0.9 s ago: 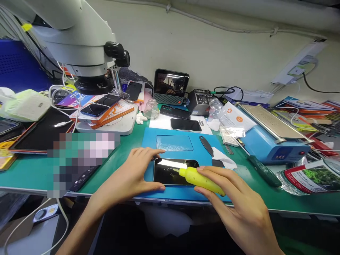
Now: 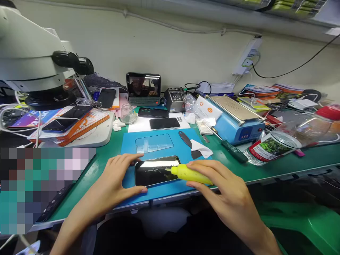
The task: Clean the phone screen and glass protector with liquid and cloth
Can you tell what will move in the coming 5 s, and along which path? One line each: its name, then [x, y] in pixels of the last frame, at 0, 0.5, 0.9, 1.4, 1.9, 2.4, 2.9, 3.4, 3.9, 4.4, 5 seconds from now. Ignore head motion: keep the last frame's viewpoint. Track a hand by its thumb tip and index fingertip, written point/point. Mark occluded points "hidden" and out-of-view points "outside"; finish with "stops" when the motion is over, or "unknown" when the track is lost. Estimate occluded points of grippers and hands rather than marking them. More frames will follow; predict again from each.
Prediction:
yellow squeeze bottle: [192, 174] [197, 167] [193, 147] [169, 139] [190, 137] [202, 134] [220, 141] stops
white cleaning cloth: [201, 148] [201, 148] [201, 148] [201, 148] [201, 148] [201, 148] [201, 148] [201, 148] [201, 148] [164, 141] [164, 144]
left hand: [143, 183]/[142, 157] [145, 185]/[143, 157] [146, 186]/[143, 153] [127, 158]/[131, 154] [129, 160]/[132, 155] [130, 161]/[132, 156] [131, 158]/[131, 152] [146, 151]/[142, 141] [146, 152]/[143, 140] [146, 152]/[143, 137] [147, 152]/[145, 140]
right hand: [192, 179]/[188, 168] [195, 171]/[194, 160] [191, 147]/[190, 140] [165, 138]/[165, 133] [186, 137]/[186, 132] [205, 128]/[201, 128] [220, 138]/[221, 131] [223, 140]/[233, 129] [204, 146]/[201, 148] [170, 138]/[167, 141] [168, 141]/[166, 146]

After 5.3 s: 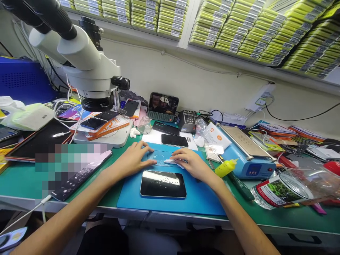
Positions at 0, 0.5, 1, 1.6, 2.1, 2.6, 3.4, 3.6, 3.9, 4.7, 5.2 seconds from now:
white cleaning cloth: [171, 161] [165, 158] [162, 161] [160, 156] [153, 155] [168, 162] [186, 174] [188, 171] [186, 178] [188, 218] [181, 233]
left hand: [156, 162]/[154, 152] [155, 163]/[153, 152] [155, 163]/[153, 151] [151, 162]/[155, 145] [150, 163]/[152, 144] [150, 162]/[153, 144] [150, 153]/[152, 139] [146, 154]/[151, 149] [156, 164]/[160, 159] [188, 213]/[191, 222] [197, 243]/[189, 219]
right hand: [174, 158]/[169, 161] [163, 156]/[163, 150] [157, 157]/[157, 151] [164, 158]/[158, 160] [154, 158]/[151, 157] [174, 164]/[164, 167] [189, 167]/[184, 163] [192, 174]/[190, 167] [192, 181]/[192, 168] [206, 218]/[209, 195] [202, 239]/[207, 232]

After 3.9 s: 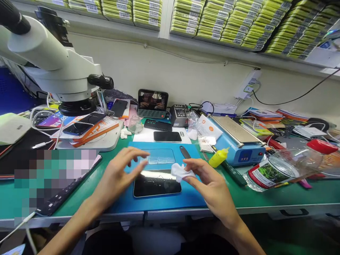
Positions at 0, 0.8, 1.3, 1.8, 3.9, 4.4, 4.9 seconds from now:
white cleaning cloth: [181, 172] [186, 212] [182, 229] outside outside [170, 222] [168, 220]
left hand: [147, 163]/[151, 157] [180, 208]/[184, 216] [189, 237]/[183, 213] [168, 251]/[159, 249] outside [141, 214]/[157, 224] [161, 209]/[158, 203]
right hand: [184, 175]/[183, 162] [198, 210]/[200, 187] [196, 231]/[200, 224] outside/[192, 248] unknown

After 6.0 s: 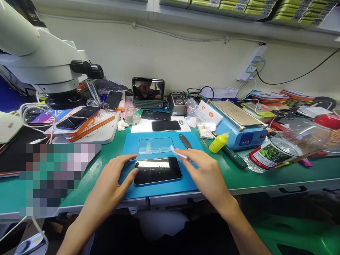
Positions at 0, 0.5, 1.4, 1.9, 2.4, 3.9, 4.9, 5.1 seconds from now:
white cleaning cloth: [177, 153] [171, 167] [168, 174] [156, 166] [168, 170] [146, 181] [172, 173] [155, 161]
left hand: [136, 169]/[136, 156] [141, 180]/[137, 154] [140, 180]/[137, 151] [140, 181]/[139, 153] [137, 181]/[139, 152] [116, 170]/[123, 146] [117, 170]/[124, 148] [118, 170]/[125, 148]
right hand: [182, 157]/[175, 152] [169, 200]/[170, 159] [154, 206]/[162, 164] [135, 199]/[152, 160] [151, 194]/[162, 161] [124, 216]/[143, 173] [156, 192]/[169, 163] [131, 190]/[152, 159]

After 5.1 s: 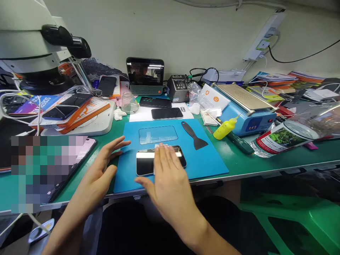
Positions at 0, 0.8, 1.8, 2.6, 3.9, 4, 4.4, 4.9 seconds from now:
white cleaning cloth: [158, 150] [144, 150] [160, 164] [179, 159] [225, 149] [217, 144] [205, 142] [207, 142]
left hand: [119, 161]/[124, 138] [117, 162]/[124, 138] [119, 160]/[123, 138] [118, 160]/[125, 137] [127, 141]/[132, 130] [139, 136]/[141, 126] [151, 141]/[151, 125] [149, 143]/[152, 128]
right hand: [134, 181]/[155, 149] [116, 186]/[142, 150] [143, 189]/[159, 156] [163, 176]/[172, 148] [215, 139]/[204, 137] [212, 134]/[205, 133] [213, 136]/[209, 131] [212, 138]/[207, 130]

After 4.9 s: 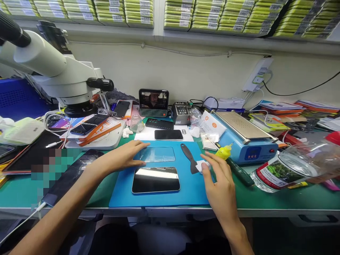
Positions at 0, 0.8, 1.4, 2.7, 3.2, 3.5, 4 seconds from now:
white cleaning cloth: [202, 166] [203, 166] [198, 166] [209, 167] stops
clear glass screen protector: [158, 154] [158, 153] [160, 152] [149, 180] [156, 177] [153, 176] [159, 177]
left hand: [146, 161]/[151, 147] [149, 162]/[152, 148] [152, 157]/[154, 148] [126, 215]/[124, 149] [138, 189]/[139, 148] [137, 188]/[135, 150] [139, 190]/[142, 157]
right hand: [202, 162]/[199, 154] [199, 158]/[192, 153] [201, 160]/[194, 155] [168, 203]/[170, 157] [161, 191]/[158, 160] [165, 188]/[162, 158] [168, 185]/[166, 159]

